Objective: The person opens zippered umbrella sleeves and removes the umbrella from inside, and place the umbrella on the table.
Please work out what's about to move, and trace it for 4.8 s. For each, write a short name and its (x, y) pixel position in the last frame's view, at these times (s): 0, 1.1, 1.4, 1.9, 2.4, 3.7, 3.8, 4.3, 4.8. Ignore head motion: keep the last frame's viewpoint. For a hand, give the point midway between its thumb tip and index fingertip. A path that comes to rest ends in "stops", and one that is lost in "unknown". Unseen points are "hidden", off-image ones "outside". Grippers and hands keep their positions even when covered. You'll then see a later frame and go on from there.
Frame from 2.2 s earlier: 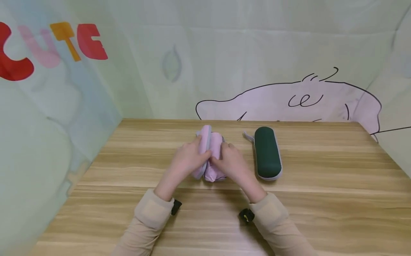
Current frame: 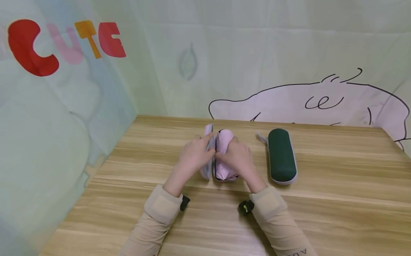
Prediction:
folded pink umbrella: (225, 154) (230, 148) (233, 147) (239, 149) (243, 151) (243, 158) stops
left hand: (206, 140) (201, 141) (199, 141) stops
right hand: (216, 150) (220, 140) (224, 138) (228, 139) (233, 142) (233, 152) stops

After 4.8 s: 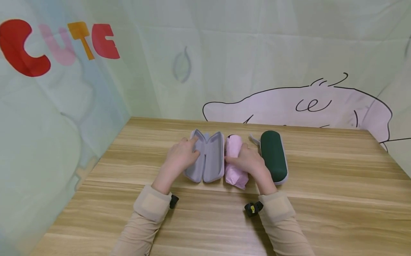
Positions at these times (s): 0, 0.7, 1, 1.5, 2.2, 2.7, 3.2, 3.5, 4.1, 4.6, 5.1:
left hand: (191, 143) (190, 144) (191, 144) (191, 146) (194, 147) (197, 147) (199, 147) (204, 147) (213, 147) (226, 151) (241, 157)
right hand: (227, 153) (229, 149) (229, 148) (231, 147) (239, 150) (245, 147) (250, 147) (254, 146) (256, 144) stops

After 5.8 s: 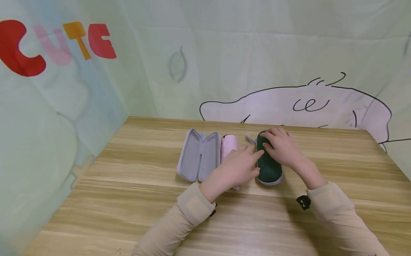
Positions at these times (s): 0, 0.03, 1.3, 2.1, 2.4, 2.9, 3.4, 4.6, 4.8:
dark green zippered umbrella case: (269, 158) (269, 158) (270, 158) (273, 158) (274, 159) (275, 159) stops
left hand: (253, 159) (254, 159) (266, 161) (272, 163) (274, 163) (276, 165) (279, 167) stops

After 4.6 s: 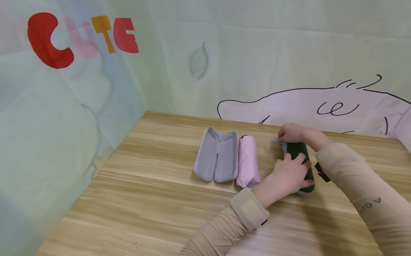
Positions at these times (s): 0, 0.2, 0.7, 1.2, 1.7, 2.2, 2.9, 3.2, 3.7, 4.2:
right hand: (270, 141) (271, 141) (271, 137) (273, 135) (274, 134) (275, 133) (275, 134) (276, 133) stops

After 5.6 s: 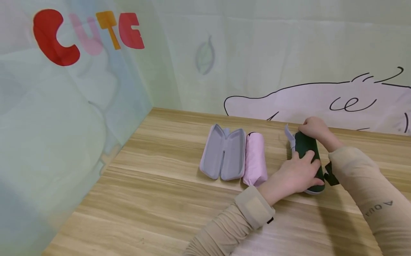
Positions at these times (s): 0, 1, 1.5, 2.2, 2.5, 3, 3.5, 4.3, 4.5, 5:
left hand: (311, 173) (311, 173) (312, 172) (313, 173) (312, 172) (310, 171) (310, 171) (311, 169) (308, 160) (308, 153)
right hand: (293, 131) (298, 132) (299, 132) (298, 133) (300, 132) (300, 133) (303, 136) (305, 138) stops

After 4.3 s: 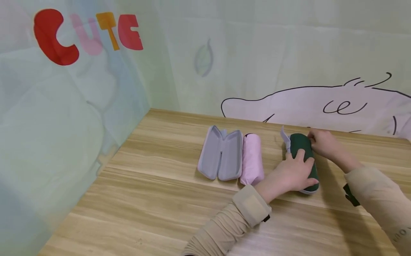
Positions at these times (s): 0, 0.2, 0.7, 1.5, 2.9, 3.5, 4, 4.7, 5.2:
left hand: (305, 169) (303, 160) (302, 153) stops
right hand: (300, 140) (299, 139) (300, 140) (301, 141) (304, 145) (307, 150) (307, 152) (307, 155) (307, 156)

